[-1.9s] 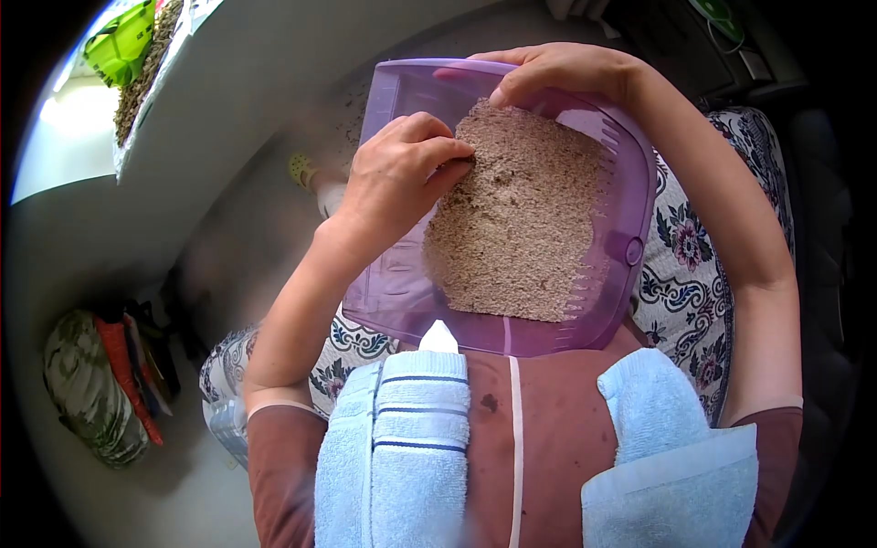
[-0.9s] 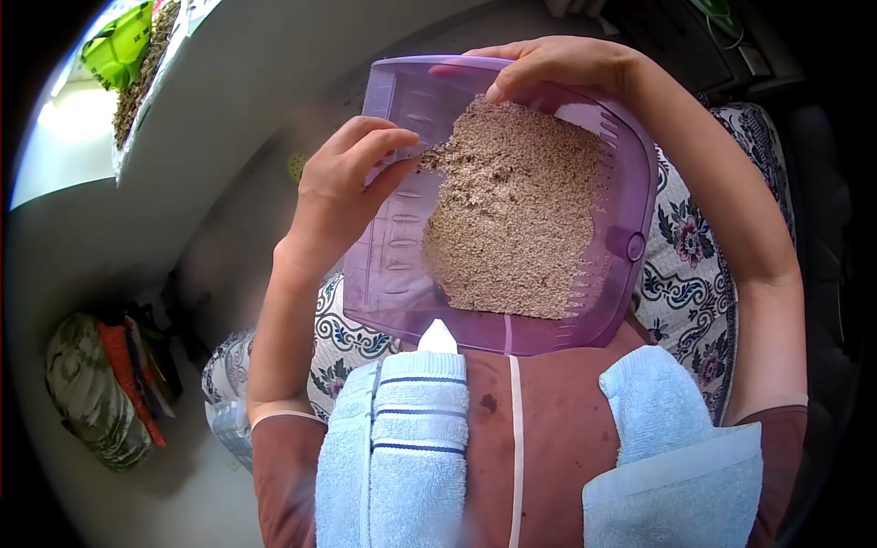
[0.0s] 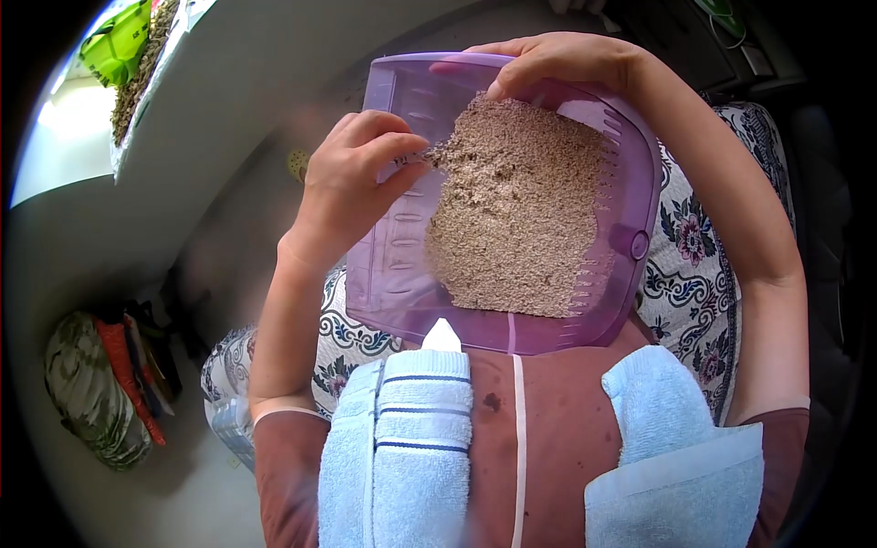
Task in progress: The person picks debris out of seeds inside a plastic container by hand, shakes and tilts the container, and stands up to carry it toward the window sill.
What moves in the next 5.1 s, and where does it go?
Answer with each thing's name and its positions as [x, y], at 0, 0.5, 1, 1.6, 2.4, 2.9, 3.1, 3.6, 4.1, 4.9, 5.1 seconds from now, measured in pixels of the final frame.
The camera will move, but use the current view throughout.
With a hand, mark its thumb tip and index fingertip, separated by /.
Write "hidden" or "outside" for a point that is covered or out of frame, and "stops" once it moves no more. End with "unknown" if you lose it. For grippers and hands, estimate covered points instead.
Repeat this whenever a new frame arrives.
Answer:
left hand: [412, 162]/[421, 143] [415, 155]/[419, 143] [412, 150]/[417, 138] [391, 166]/[391, 138] [317, 129]/[314, 116] [339, 115]/[330, 103] [381, 147]/[380, 133] [438, 161]/[437, 151] [428, 150]/[427, 120] [444, 158]/[449, 144] [437, 143]/[436, 136]

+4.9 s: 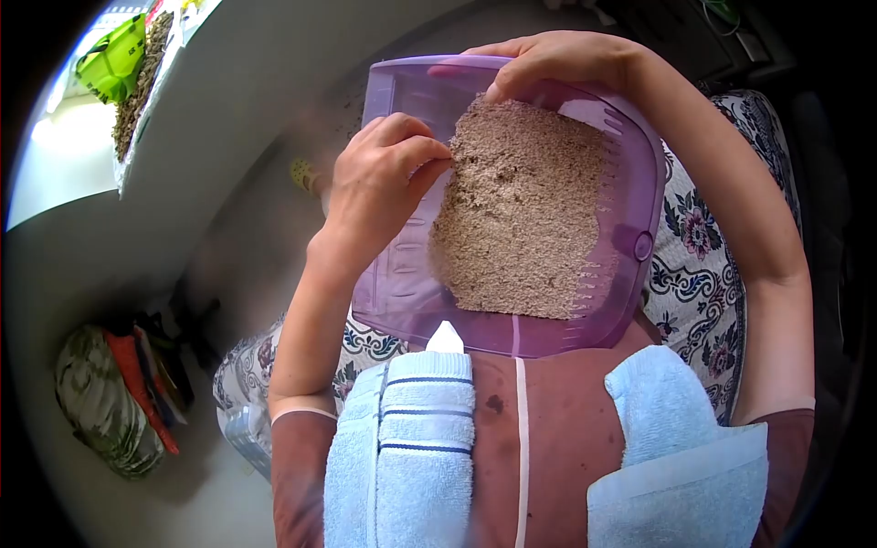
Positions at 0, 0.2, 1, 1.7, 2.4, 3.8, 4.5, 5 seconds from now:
left hand: [440, 164]/[444, 150] [432, 151]/[430, 143] [466, 164]/[469, 148] [431, 143]/[456, 156] [278, 83]/[262, 62] [319, 96]/[324, 75] [456, 205]/[457, 192] [286, 118]/[278, 97]

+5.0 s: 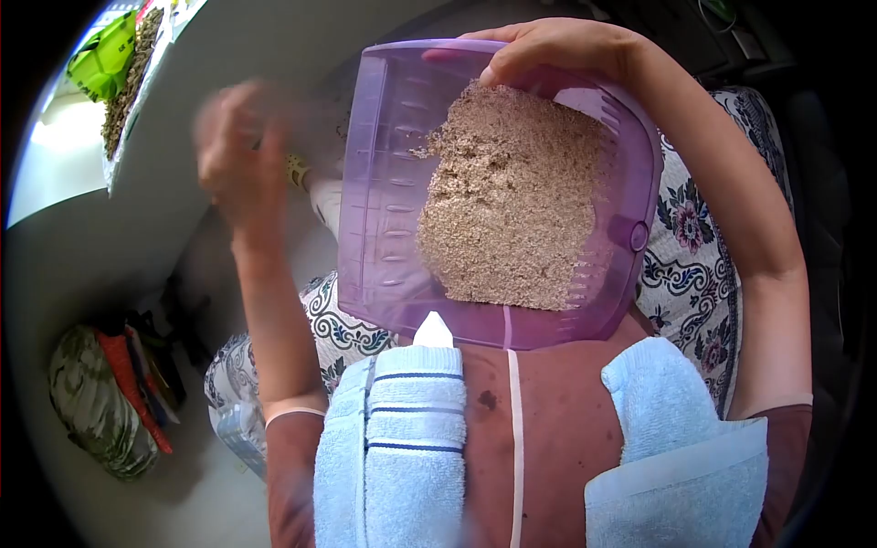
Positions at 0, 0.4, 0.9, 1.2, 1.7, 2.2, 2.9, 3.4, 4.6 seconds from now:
left hand: [271, 110]/[263, 89] [486, 175]/[493, 155] [478, 160]/[474, 149] [276, 102]/[263, 86] [492, 188]/[494, 173] [467, 171]/[473, 161] [508, 194]/[519, 181] [483, 190]/[491, 186] [460, 169]/[480, 144]
right hand: [488, 85]/[442, 63] [482, 87]/[437, 66] [488, 87]/[439, 65] [492, 90]/[442, 64] [491, 89]/[443, 65] [496, 87]/[446, 67] [498, 88]/[446, 65] [495, 87]/[447, 67] [509, 87]/[459, 65]

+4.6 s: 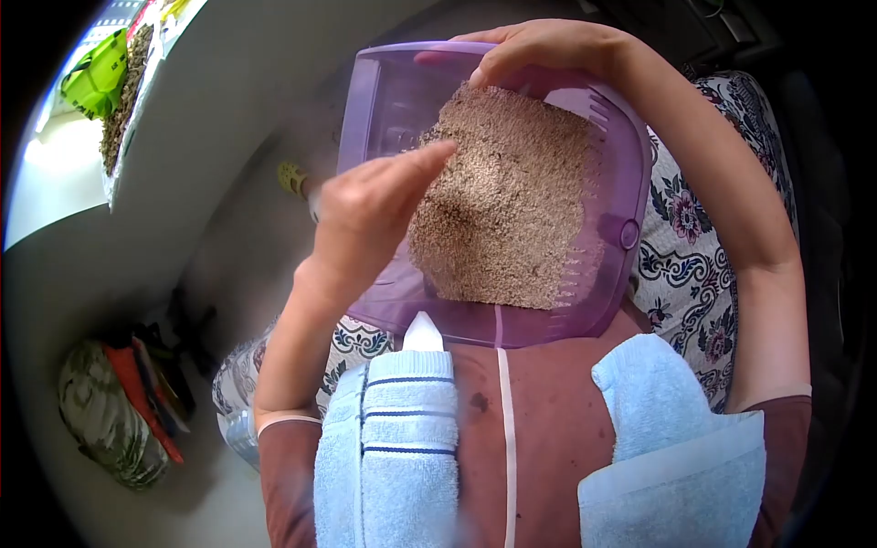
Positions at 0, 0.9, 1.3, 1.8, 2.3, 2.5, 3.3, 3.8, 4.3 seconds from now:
purple plastic container of seeds: [489, 192] [422, 95] [409, 128] [402, 134] [419, 130] [415, 132] [430, 123] [424, 125] [414, 139]
left hand: [432, 175]/[450, 148] [313, 160]/[346, 129] [311, 145]/[350, 133] [304, 140]/[330, 128] [316, 129]/[330, 121] [318, 149]/[331, 143] [327, 130]/[338, 119] [325, 137]/[337, 129] [317, 150]/[334, 144]
right hand: [476, 86]/[429, 67] [491, 37]/outside [472, 82]/[475, 37] [463, 86]/[471, 51] [485, 79]/[485, 65] [477, 76]/[484, 51] [506, 73]/[502, 54] [493, 66]/[493, 46] [475, 88]/[486, 58]

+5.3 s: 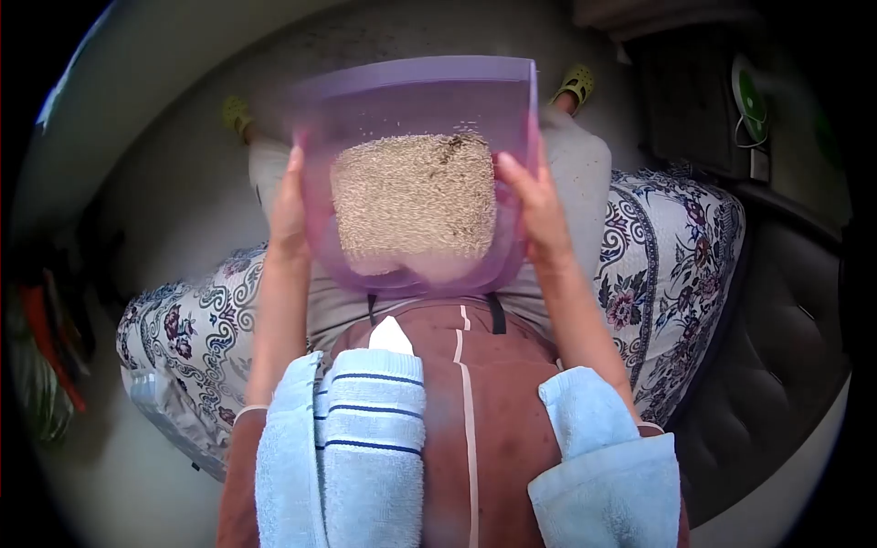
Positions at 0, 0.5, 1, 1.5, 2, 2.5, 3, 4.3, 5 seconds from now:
purple plastic container of seeds: [417, 177] [435, 174] [449, 172] [461, 170] [454, 169] [475, 170] [502, 261] [496, 271] [497, 280]
left hand: [299, 148]/[320, 126] [313, 145]/[329, 124] [336, 150]/[343, 122] [351, 157]/[348, 127] [339, 162]/[344, 137] [347, 197]/[348, 167] [431, 228]/[455, 216] [480, 176]/[492, 161] [484, 181]/[498, 165]
right hand: [503, 157]/[520, 116] [527, 148]/[535, 116] [548, 146]/[545, 114] [566, 140]/[558, 108] [555, 139]/[552, 104] [566, 106]/[547, 70] [572, 173]/[525, 107] [535, 177]/[494, 118] [533, 187]/[486, 132]

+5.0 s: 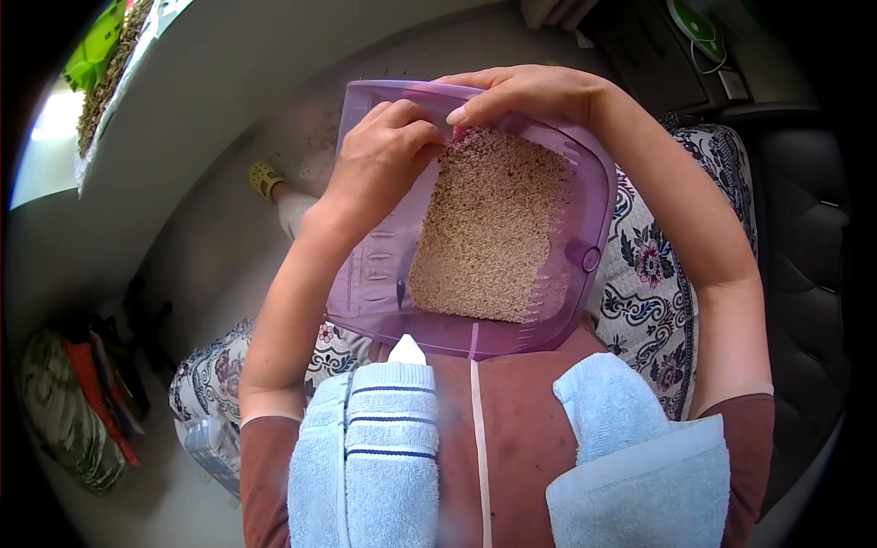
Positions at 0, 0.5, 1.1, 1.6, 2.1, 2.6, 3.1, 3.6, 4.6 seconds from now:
left hand: [439, 149]/[444, 132] [439, 152]/[441, 138] [423, 157]/[432, 137] [400, 156]/[408, 132] [408, 150]/[411, 136] [381, 117]/[381, 99] [418, 127]/[417, 121] [456, 162]/[462, 149] [293, 106]/[286, 81]
right hand: [454, 124]/[425, 110] [453, 120]/[422, 99] [449, 125]/[422, 102] [447, 126]/[423, 107] [451, 126]/[427, 104] [469, 124]/[438, 100] [467, 125]/[435, 103] [469, 127]/[437, 102] [474, 124]/[438, 98]

